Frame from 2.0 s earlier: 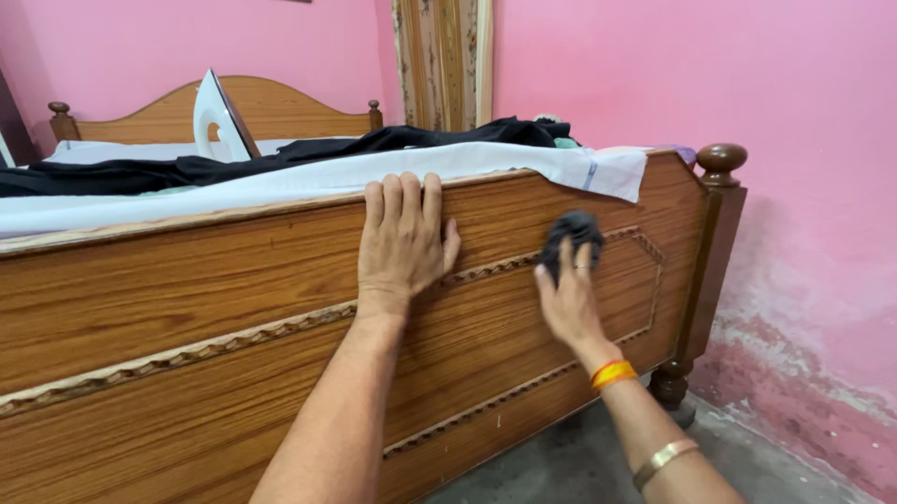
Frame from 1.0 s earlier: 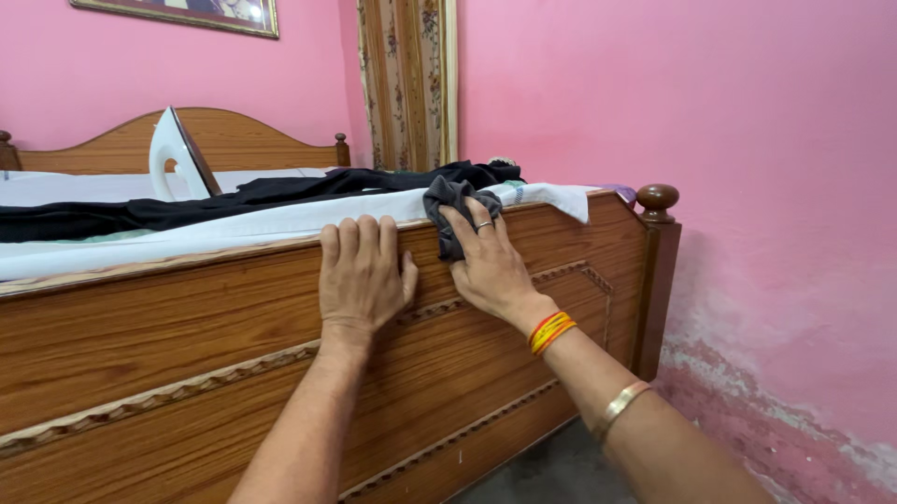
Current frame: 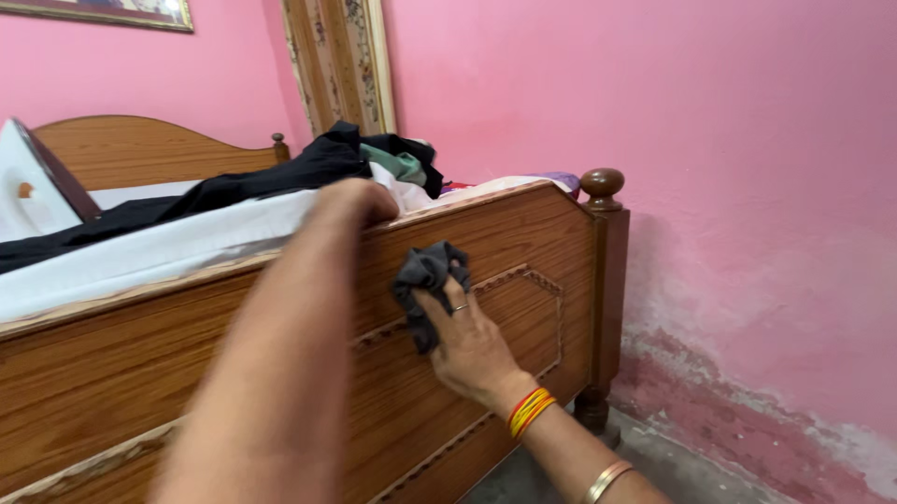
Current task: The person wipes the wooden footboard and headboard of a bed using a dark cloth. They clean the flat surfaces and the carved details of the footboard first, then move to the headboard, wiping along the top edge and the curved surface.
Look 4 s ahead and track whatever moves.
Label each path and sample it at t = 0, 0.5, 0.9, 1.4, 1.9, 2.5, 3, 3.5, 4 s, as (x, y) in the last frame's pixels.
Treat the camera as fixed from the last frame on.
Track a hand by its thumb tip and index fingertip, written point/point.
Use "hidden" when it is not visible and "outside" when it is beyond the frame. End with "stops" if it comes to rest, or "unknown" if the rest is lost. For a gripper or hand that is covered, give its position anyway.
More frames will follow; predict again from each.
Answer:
dark grey wiping cloth: (428, 283) (459, 217) (384, 212) (364, 282) (469, 275) (474, 272) (470, 255) (390, 338) (422, 402)
white fabric sheet: (210, 238) (17, 266) stops
black garment: (266, 182) (149, 194) stops
left hand: (397, 214)/(383, 208) (274, 266)/(253, 247) (289, 272)/(266, 247) (288, 267)/(261, 247) (304, 264)/(256, 235) (328, 266)/(271, 232) (330, 264)/(266, 224) (330, 268)/(268, 226) (339, 268)/(277, 229)
right hand: (437, 336)/(417, 287) (456, 272)/(462, 210) (403, 256)/(372, 206) (365, 346)/(343, 280) (444, 345)/(464, 264) (451, 343)/(466, 258) (448, 330)/(459, 239) (384, 427)/(375, 337) (402, 476)/(414, 383)

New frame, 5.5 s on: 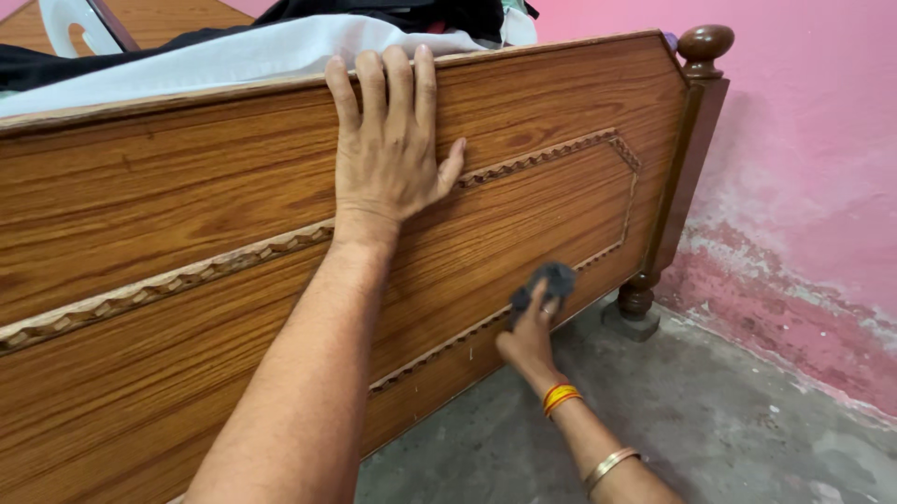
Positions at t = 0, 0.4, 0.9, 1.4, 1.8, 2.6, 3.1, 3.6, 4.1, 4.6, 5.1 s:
dark grey wiping cloth: (544, 288) (503, 275) (549, 143) (510, 33) (530, 34) (571, 56) (607, 34) (621, 19) (584, 40) (574, 28) (614, 35)
left hand: (457, 137)/(411, 46) (447, 123)/(398, 17) (434, 118)/(401, 21) (439, 117)/(412, 20) (499, 56)/(437, 36) (493, 52)/(422, 78) (503, 31)/(414, 64) outside/(433, 47) (485, 30)/(412, 73) (538, 22)/(508, 22) (523, 60)/(500, 11)
right hand: (503, 334)/(546, 277) (454, 305)/(510, 247) (509, 210)/(553, 120) (518, 130)/(494, 14) (547, 107)/(526, 18) (576, 57)/(560, 1) (613, 42)/(597, 12) (619, 30)/(593, 2) (592, 39)/(578, 8) (553, 78)/outside (570, 113)/(615, 13)

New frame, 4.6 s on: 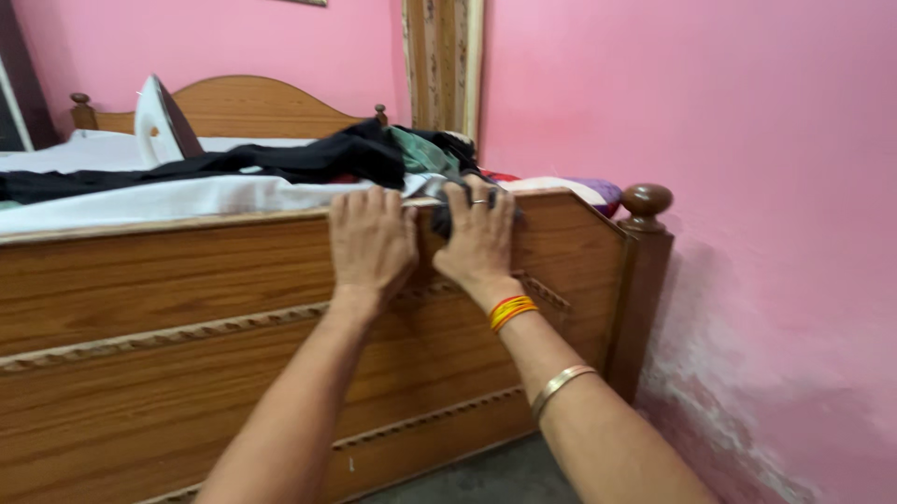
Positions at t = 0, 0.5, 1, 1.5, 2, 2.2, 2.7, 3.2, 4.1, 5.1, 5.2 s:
dark grey wiping cloth: (462, 207) (513, 209) (490, 226) (460, 240) (440, 252) (449, 267) (457, 210) (520, 214) (455, 309) (543, 294) (507, 297)
left hand: (416, 208)/(396, 206) (409, 230)/(390, 198) (412, 227)/(391, 192) (409, 229)/(392, 197) (405, 227)/(390, 194) (405, 229)/(391, 196) (402, 235)/(391, 199) (407, 254)/(401, 201) (427, 359)/(416, 314) (428, 379)/(419, 323) (424, 378)/(418, 323)
right hand: (447, 239)/(448, 189) (482, 260)/(509, 196) (487, 280)/(481, 217) (467, 301)/(450, 233) (435, 314)/(425, 246) (455, 321)/(434, 264) (455, 253)/(446, 192) (500, 260)/(510, 203) (438, 356)/(439, 309) (510, 315)/(537, 285) (475, 331)/(496, 296)

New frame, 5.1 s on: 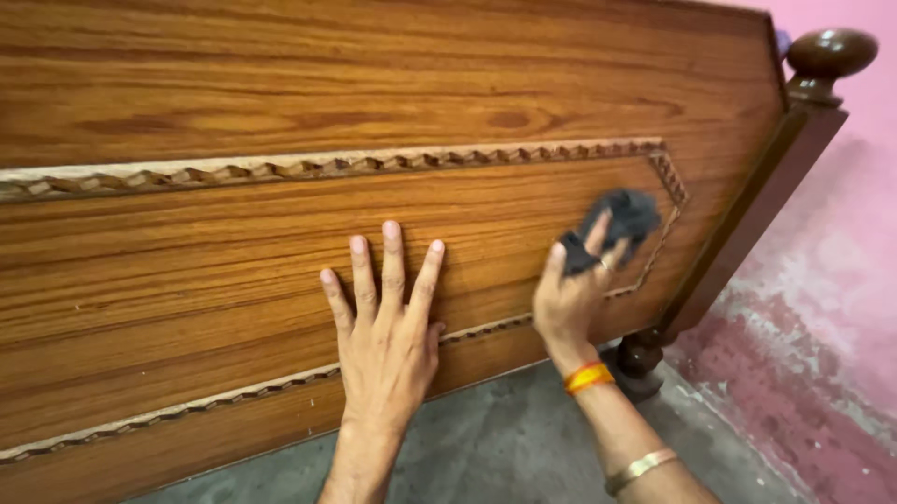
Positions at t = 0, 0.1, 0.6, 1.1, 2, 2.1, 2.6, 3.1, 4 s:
dark grey wiping cloth: (614, 227) (563, 223) (537, 314) (473, 353) (589, 323) (576, 324) (591, 328) (496, 341) (592, 315)
left hand: (435, 324)/(437, 245) (429, 321)/(436, 246) (421, 323)/(443, 253) (431, 318)/(452, 261) (438, 336)/(472, 291) (445, 343)/(474, 291) (445, 341)/(478, 297) (439, 350)/(471, 301) (476, 337)/(504, 278)
right hand: (557, 247)/(607, 212) (505, 262)/(546, 218) (499, 347)/(520, 307) (461, 402)/(456, 363) (542, 333)/(579, 312) (530, 333)/(570, 313) (548, 339)/(581, 312) (469, 383)/(478, 344) (551, 320)/(593, 308)

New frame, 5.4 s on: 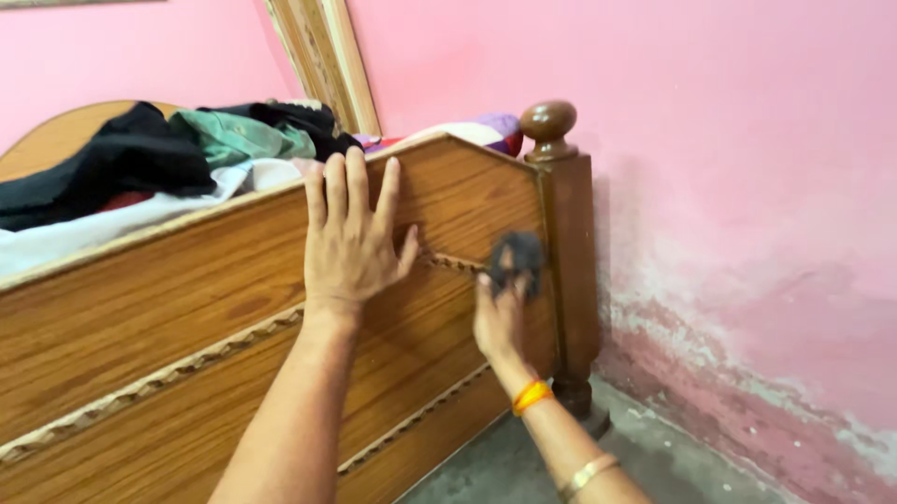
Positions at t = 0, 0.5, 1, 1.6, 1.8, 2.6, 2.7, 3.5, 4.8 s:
dark grey wiping cloth: (516, 262) (532, 238) (464, 135) (447, 133) (499, 155) (512, 193) (477, 180) (520, 202) (586, 336)
left hand: (415, 228)/(388, 157) (396, 228)/(369, 158) (399, 233)/(368, 163) (398, 232)/(365, 161) (396, 233)/(360, 160) (397, 238)/(364, 164) (402, 236)/(368, 163) (431, 245)/(411, 184) (495, 233)/(488, 168)
right hand: (484, 278)/(508, 246) (490, 251)/(526, 216) (445, 174)/(455, 126) (430, 161)/(436, 124) (481, 178)/(490, 135) (461, 212)/(494, 164) (437, 216)/(460, 161) (492, 230)/(515, 190) (605, 327)/(619, 318)

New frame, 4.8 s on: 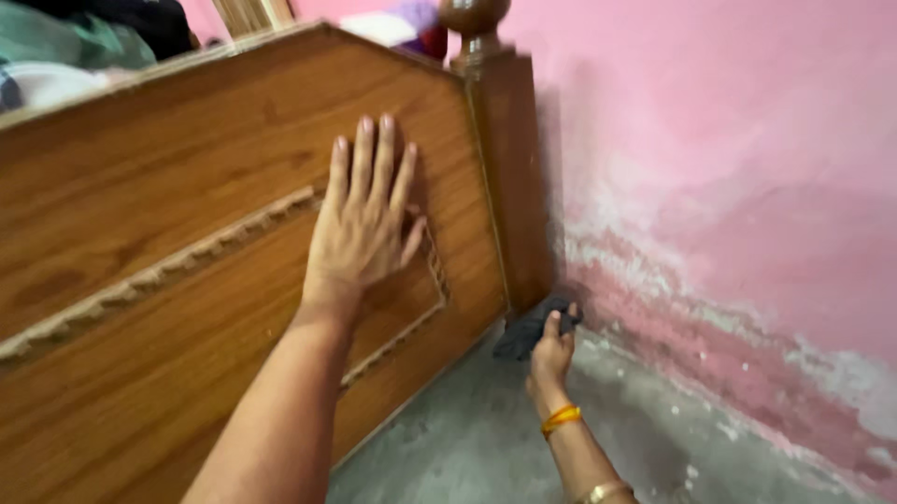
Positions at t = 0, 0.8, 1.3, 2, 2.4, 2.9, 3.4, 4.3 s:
dark grey wiping cloth: (535, 325) (542, 220) (520, 183) (487, 132) (513, 108) (429, 82) (434, 104) (436, 96)
left hand: (421, 221)/(408, 142) (413, 137)/(349, 105) (409, 137)/(344, 106) (404, 129)/(337, 114) (404, 122)/(343, 105) (402, 128)/(351, 111) (396, 135)/(349, 103) (389, 132)/(348, 103)
right hand: (554, 316)/(570, 304) (514, 226)/(549, 208) (468, 206)/(508, 172) (471, 163)/(478, 130) (503, 124)/(517, 120) (425, 85)/(441, 79) (454, 121)/(435, 89) (447, 105)/(434, 70)

